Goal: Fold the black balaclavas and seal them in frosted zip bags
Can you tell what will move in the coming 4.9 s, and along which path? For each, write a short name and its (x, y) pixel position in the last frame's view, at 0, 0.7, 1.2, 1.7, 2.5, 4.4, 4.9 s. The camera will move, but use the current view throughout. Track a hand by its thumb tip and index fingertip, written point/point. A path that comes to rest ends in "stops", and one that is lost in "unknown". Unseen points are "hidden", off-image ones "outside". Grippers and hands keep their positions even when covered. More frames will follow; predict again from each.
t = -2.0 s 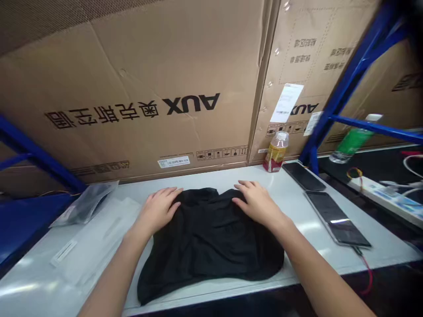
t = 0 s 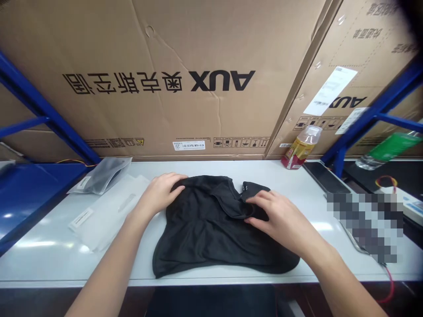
black balaclava: (217, 225) (217, 229) (221, 232) (219, 215) (218, 210) (226, 212) (233, 213)
frosted zip bag: (106, 214) (106, 214) (106, 214) (106, 214) (106, 214) (111, 212) (188, 220)
left hand: (184, 186)/(188, 180) (181, 195)/(188, 196) (160, 267)/(174, 251) (162, 224)/(165, 222) (245, 228)/(255, 218) (122, 213)/(122, 211) (190, 252)/(193, 251)
right hand: (252, 216)/(246, 204) (226, 194)/(224, 197) (281, 257)/(274, 256) (270, 219)/(264, 218) (253, 205)/(255, 196) (236, 227)/(233, 204) (197, 247)/(199, 264)

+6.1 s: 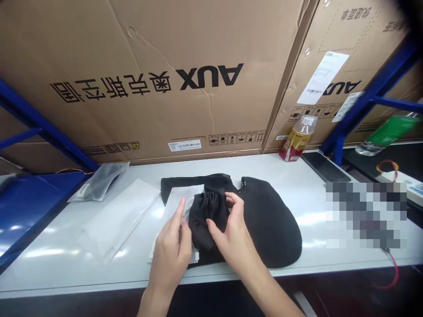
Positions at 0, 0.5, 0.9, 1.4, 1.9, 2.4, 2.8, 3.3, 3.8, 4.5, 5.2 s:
black balaclava: (209, 218) (194, 220) (190, 221) (186, 219) (181, 214) (189, 222) (193, 221) (184, 230) (188, 224) (212, 222) (222, 213)
frosted zip bag: (178, 216) (179, 214) (182, 218) (181, 216) (178, 213) (187, 221) (190, 220) (180, 229) (186, 224) (212, 223) (222, 213)
left hand: (186, 222)/(186, 198) (189, 226)/(191, 201) (189, 232)/(188, 204) (201, 230)/(197, 201) (193, 246)/(192, 215) (186, 262)/(194, 233) (164, 261)/(177, 255) (152, 269)/(168, 263) (169, 255)/(191, 243) (220, 229)/(219, 202) (197, 220)/(223, 207)
right hand: (213, 217)/(222, 194) (197, 227)/(189, 215) (191, 234)/(185, 231) (204, 239)/(190, 243) (207, 220)/(199, 219) (223, 219)/(220, 218) (175, 263)/(173, 267) (203, 232)/(202, 243) (224, 217)/(220, 225) (231, 228)/(221, 204) (256, 204)/(245, 194)

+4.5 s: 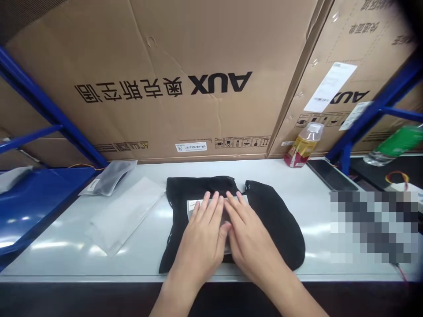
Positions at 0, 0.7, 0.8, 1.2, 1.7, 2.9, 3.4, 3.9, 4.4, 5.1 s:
black balaclava: (217, 224) (226, 215) (226, 214) (213, 166) (209, 168) stops
frosted zip bag: (217, 224) (226, 215) (226, 214) (213, 165) (209, 167) stops
black balaclava: (254, 216) (254, 216) (254, 216) (254, 216) (237, 226) (230, 230) (230, 216) (236, 213) (222, 212) (229, 211)
left hand: (225, 230)/(224, 204) (202, 221)/(228, 209) (197, 207)/(226, 199) (212, 170)/(216, 161) (219, 207)/(221, 188) (176, 269)/(192, 249) (173, 218)/(183, 212) (249, 234)/(252, 212) (219, 237)/(222, 215) (211, 239)/(220, 221)
right hand: (235, 230)/(225, 206) (261, 208)/(249, 197) (263, 207)/(251, 197) (252, 221)/(245, 204) (262, 185)/(262, 186) (285, 278)/(274, 258) (279, 212)/(273, 210) (287, 204)/(298, 205) (223, 214)/(224, 200) (258, 196)/(261, 195)

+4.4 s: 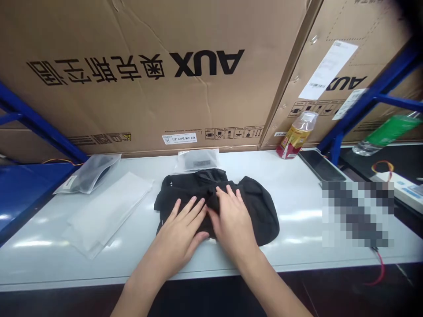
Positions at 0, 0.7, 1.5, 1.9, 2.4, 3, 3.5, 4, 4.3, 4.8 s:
frosted zip bag: (111, 211) (111, 211) (111, 211) (111, 211) (117, 204) (116, 204) (180, 242) (154, 227) (169, 219) (137, 214)
left hand: (206, 234)/(210, 211) (197, 237)/(208, 217) (204, 204)/(208, 185) (216, 204)/(216, 188) (107, 218)/(111, 223) (124, 220)/(117, 227) (173, 228)/(184, 222) (158, 219)/(175, 209) (171, 212)/(184, 207) unknown
right hand: (211, 211)/(212, 195) (247, 191)/(249, 191) (216, 209)/(212, 190) (218, 213)/(214, 192) (257, 204)/(250, 189) (212, 230)/(206, 231) (206, 226)/(210, 247) (226, 200)/(232, 215) (227, 196)/(235, 208) (225, 200)/(233, 207)

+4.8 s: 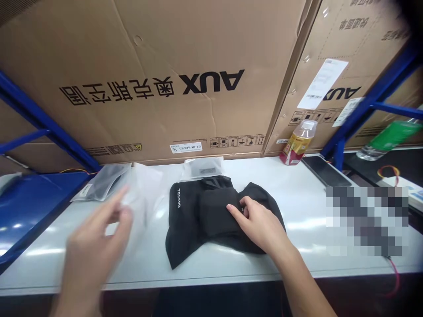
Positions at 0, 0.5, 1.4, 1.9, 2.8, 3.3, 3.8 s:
black balaclava: (220, 211) (221, 213) (218, 218) (217, 221) (209, 224) (201, 228) (205, 223)
frosted zip bag: (153, 217) (133, 215) (193, 218) (186, 215) (187, 218) (185, 223) (183, 222)

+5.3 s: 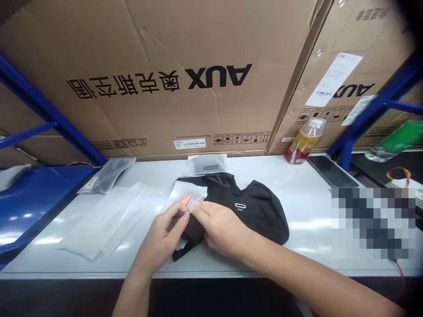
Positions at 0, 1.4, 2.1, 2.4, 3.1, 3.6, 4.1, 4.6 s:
black balaclava: (193, 222) (184, 216) (190, 223) (188, 223) (188, 227) (192, 225) (196, 227) (197, 230)
frosted zip bag: (184, 207) (179, 211) (188, 223) (187, 223) (187, 227) (191, 225) (194, 227) (195, 230)
left hand: (191, 214)/(189, 224) (190, 230)/(192, 217) (214, 202)/(213, 195) (213, 189)/(206, 193) (211, 186)/(210, 193) (207, 179)/(208, 185) (206, 180)/(206, 188) (211, 183)/(212, 191)
right hand: (203, 225)/(189, 219) (204, 226)/(204, 215) (217, 198)/(222, 209) (212, 189)/(213, 198) (208, 190)/(216, 202) (209, 198)/(213, 204) (208, 201)/(210, 197) (211, 199)/(221, 212)

